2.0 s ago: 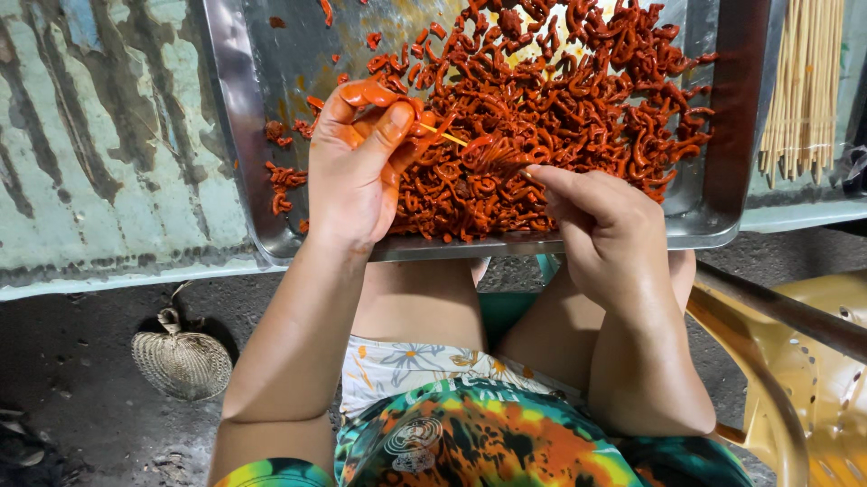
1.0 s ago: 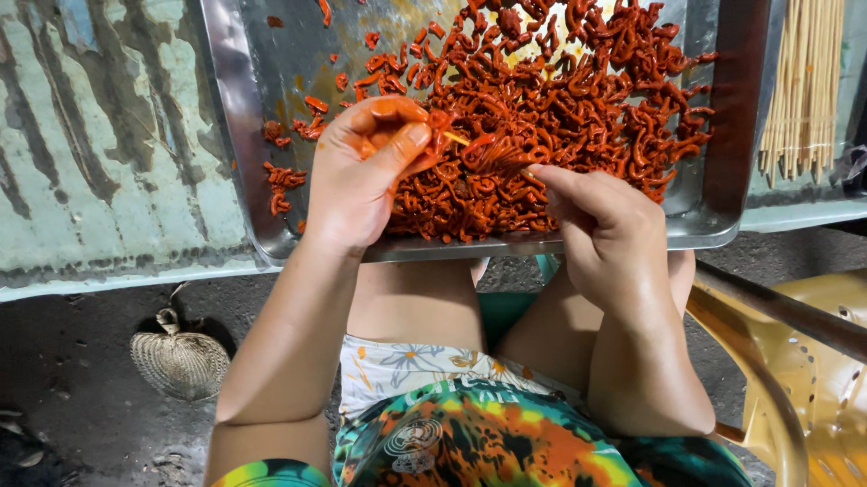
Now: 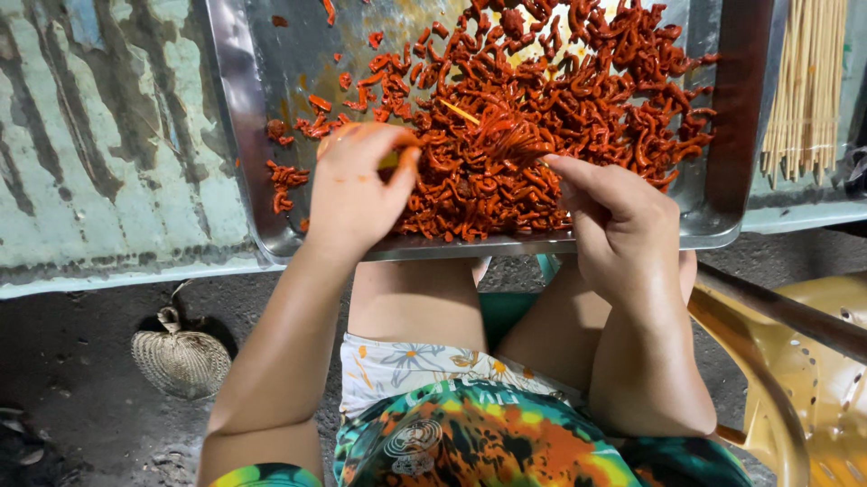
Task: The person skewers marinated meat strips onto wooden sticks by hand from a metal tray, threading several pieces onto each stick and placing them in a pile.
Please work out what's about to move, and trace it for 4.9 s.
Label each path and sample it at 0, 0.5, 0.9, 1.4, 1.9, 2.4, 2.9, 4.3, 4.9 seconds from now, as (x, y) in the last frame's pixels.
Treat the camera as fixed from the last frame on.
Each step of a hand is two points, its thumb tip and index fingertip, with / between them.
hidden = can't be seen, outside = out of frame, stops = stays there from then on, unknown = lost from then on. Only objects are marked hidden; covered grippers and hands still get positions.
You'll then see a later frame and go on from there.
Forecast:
wooden skewer threaded with red meat: (501, 134) (493, 141) (490, 148) (489, 151) (499, 139) (488, 149) stops
red marinated meat strip: hidden (400, 114) (411, 120) (425, 123) hidden hidden hidden hidden hidden
red marinated meat strip: hidden hidden hidden hidden (402, 123) (416, 118) (427, 121) (431, 135) hidden
left hand: (413, 154)/(409, 141) (385, 126)/(387, 111) (408, 128)/(390, 73) (416, 133)/(405, 79) (405, 132)/(408, 113) (397, 119)/(377, 84) (406, 133)/(394, 102) (420, 156)/(411, 117) (402, 127)/(395, 105)
right hand: (574, 191)/(557, 159) (573, 204)/(547, 165) (560, 200)/(545, 171) (563, 208)/(540, 172) (571, 196)/(553, 163) (567, 206)/(542, 171) (563, 202)/(545, 169) (568, 208)/(543, 174) (556, 199)/(542, 171)

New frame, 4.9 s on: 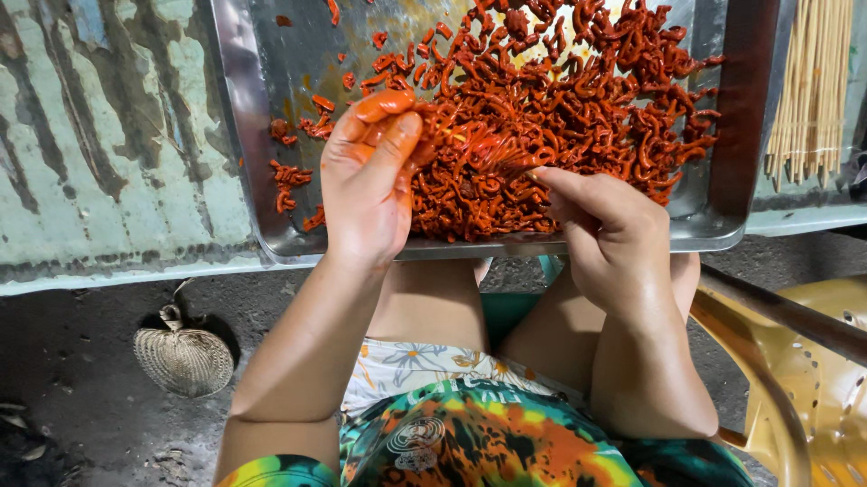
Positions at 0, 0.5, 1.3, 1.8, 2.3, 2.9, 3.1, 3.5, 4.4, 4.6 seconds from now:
wooden skewer threaded with red meat: (493, 152) (493, 151) (479, 139) (486, 116) (489, 113) (487, 119) (487, 119) (490, 116) (531, 99) (569, 79)
left hand: (405, 129)/(398, 107) (424, 142)/(419, 121) (463, 134)/(445, 96) (487, 135)/(471, 106) (504, 139)/(478, 100) (477, 113)/(454, 72) (483, 110)/(459, 76) (475, 107)/(458, 73) (503, 126)/(478, 66) (500, 196)/(506, 133)
right hand: (558, 201)/(545, 173) (568, 206)/(544, 174) (547, 207)/(530, 175) (535, 199)/(519, 175) (532, 201)/(521, 175) (534, 196)/(521, 170) (534, 198)/(519, 172) (537, 197)/(524, 171) (571, 180)/(564, 152) (596, 170)/(587, 144)

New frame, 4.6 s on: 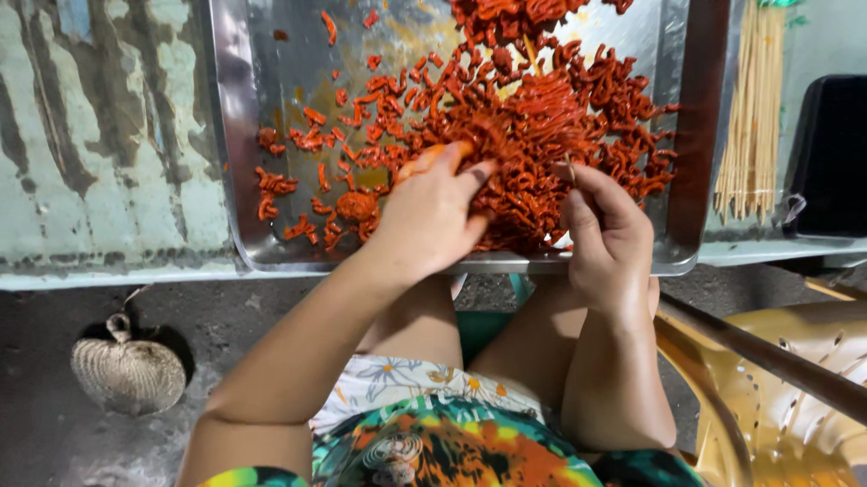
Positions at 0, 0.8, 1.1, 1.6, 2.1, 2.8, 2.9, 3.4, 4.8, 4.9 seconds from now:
wooden skewer threaded with red meat: (550, 111) (612, 96) (621, 91) (600, 95) (590, 101) (515, 149) (511, 151) (509, 156) (508, 153) (511, 147)
handful of red marinated meat strips: (480, 146) (506, 94) (527, 96) hidden hidden hidden hidden hidden hidden hidden
red marinated meat strip: hidden hidden hidden hidden hidden (446, 112) (445, 116) (451, 116) (483, 125) hidden
left hand: (483, 213)/(491, 155) (507, 118)/(509, 71) (457, 165)/(512, 133) (443, 168)/(442, 150) (472, 150)/(461, 144) (419, 105)/(418, 87) (423, 107)/(421, 87) (429, 111)/(426, 90) (479, 143)/(474, 103) (498, 155)/(488, 113)
right hand: (572, 194)/(564, 170) (613, 183)/(610, 158) (620, 181)/(620, 156) (600, 186)/(605, 157) (600, 187)/(600, 160) (576, 219)/(566, 183) (575, 220)/(563, 183) (565, 210)/(560, 187) (571, 220)/(558, 187) (571, 219)/(560, 185)

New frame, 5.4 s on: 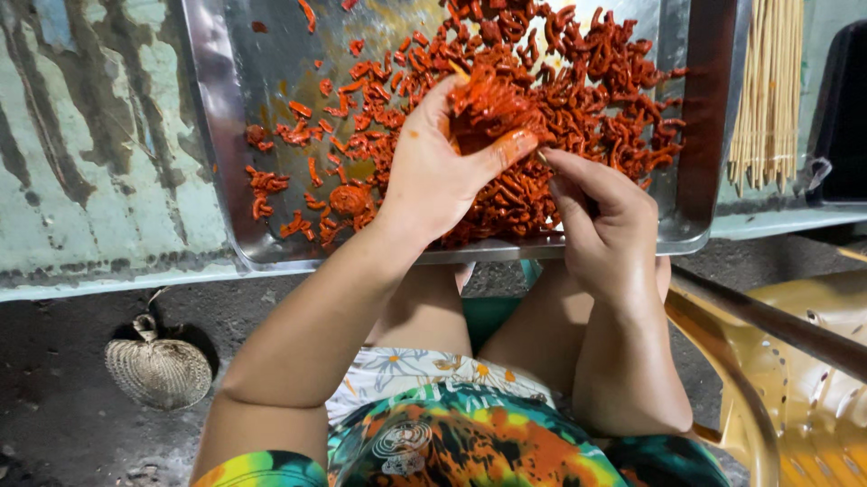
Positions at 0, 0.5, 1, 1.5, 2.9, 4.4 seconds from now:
wooden skewer threaded with red meat: (500, 111) (544, 95) (541, 101) (490, 146) (488, 141) (485, 148)
left hand: (525, 142)/(505, 92) (498, 192)/(498, 168) (431, 135)/(431, 112) (396, 114)/(390, 79) (397, 102)/(400, 89) (403, 120)/(390, 83)
right hand: (557, 183)/(556, 155) (589, 172)/(591, 145) (593, 176)/(592, 149) (564, 204)/(551, 177) stops

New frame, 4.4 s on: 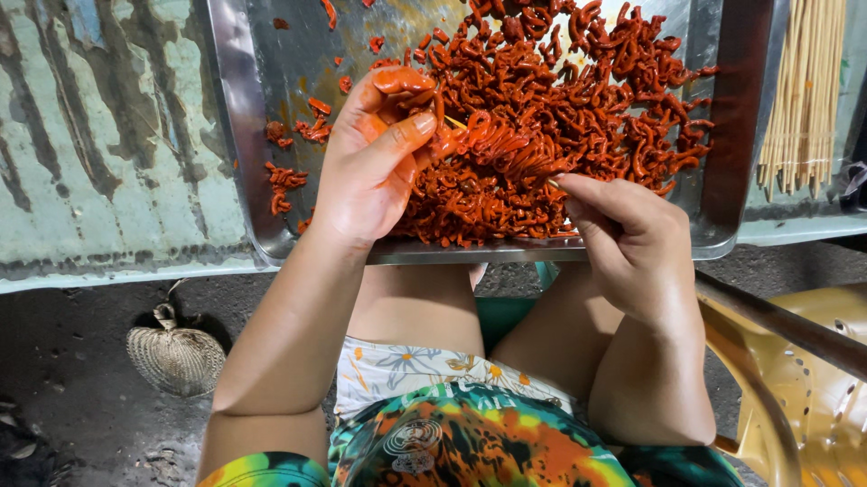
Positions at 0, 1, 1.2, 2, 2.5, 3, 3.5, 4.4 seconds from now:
wooden skewer threaded with red meat: (505, 149) (506, 150) (505, 151) (504, 142) (499, 133) (497, 136) (494, 139) (531, 92)
red marinated meat strip: (438, 111) (440, 104) (448, 112) (464, 112) hidden hidden hidden hidden
left hand: (423, 120)/(412, 83) (425, 117)/(414, 81) (435, 125)/(424, 84) (443, 120)/(446, 101) (422, 122)/(421, 95) (416, 109)/(402, 62) (429, 120)/(409, 73) (537, 141)/(512, 79)
right hand: (581, 210)/(569, 180) (575, 204)/(568, 179) (575, 209)/(566, 183) (572, 201)/(566, 175) (574, 198)/(566, 169) (573, 202)/(565, 173) (574, 207)/(563, 177) (567, 188)/(560, 171)

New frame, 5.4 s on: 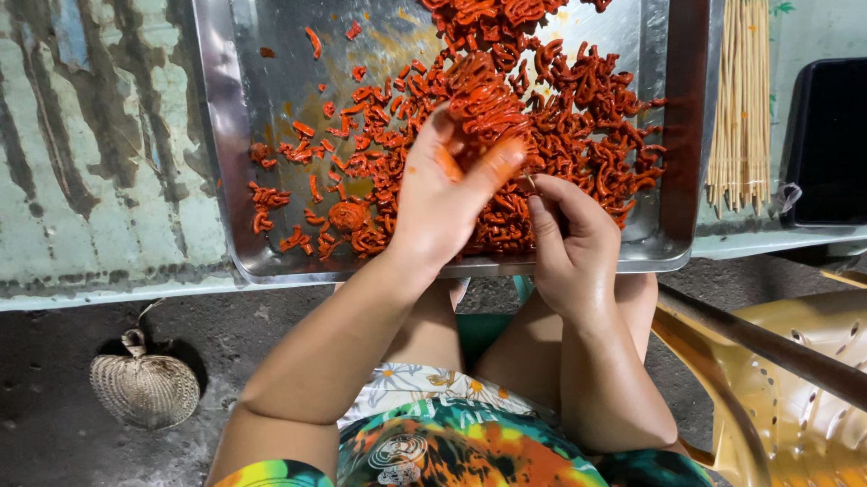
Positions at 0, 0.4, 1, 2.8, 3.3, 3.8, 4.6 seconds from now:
left hand: (510, 149)/(487, 108) (503, 138)/(489, 101) (481, 119)/(462, 71) outside (794, 147)/(767, 152) (778, 216)/(756, 211) (616, 350)/(651, 358)
right hand: (533, 201)/(537, 182) (531, 202)/(534, 184) (532, 202)/(534, 184) (610, 217)/(640, 167) (646, 287)/(708, 269) (697, 304)/(759, 295) (684, 263)/(641, 239)

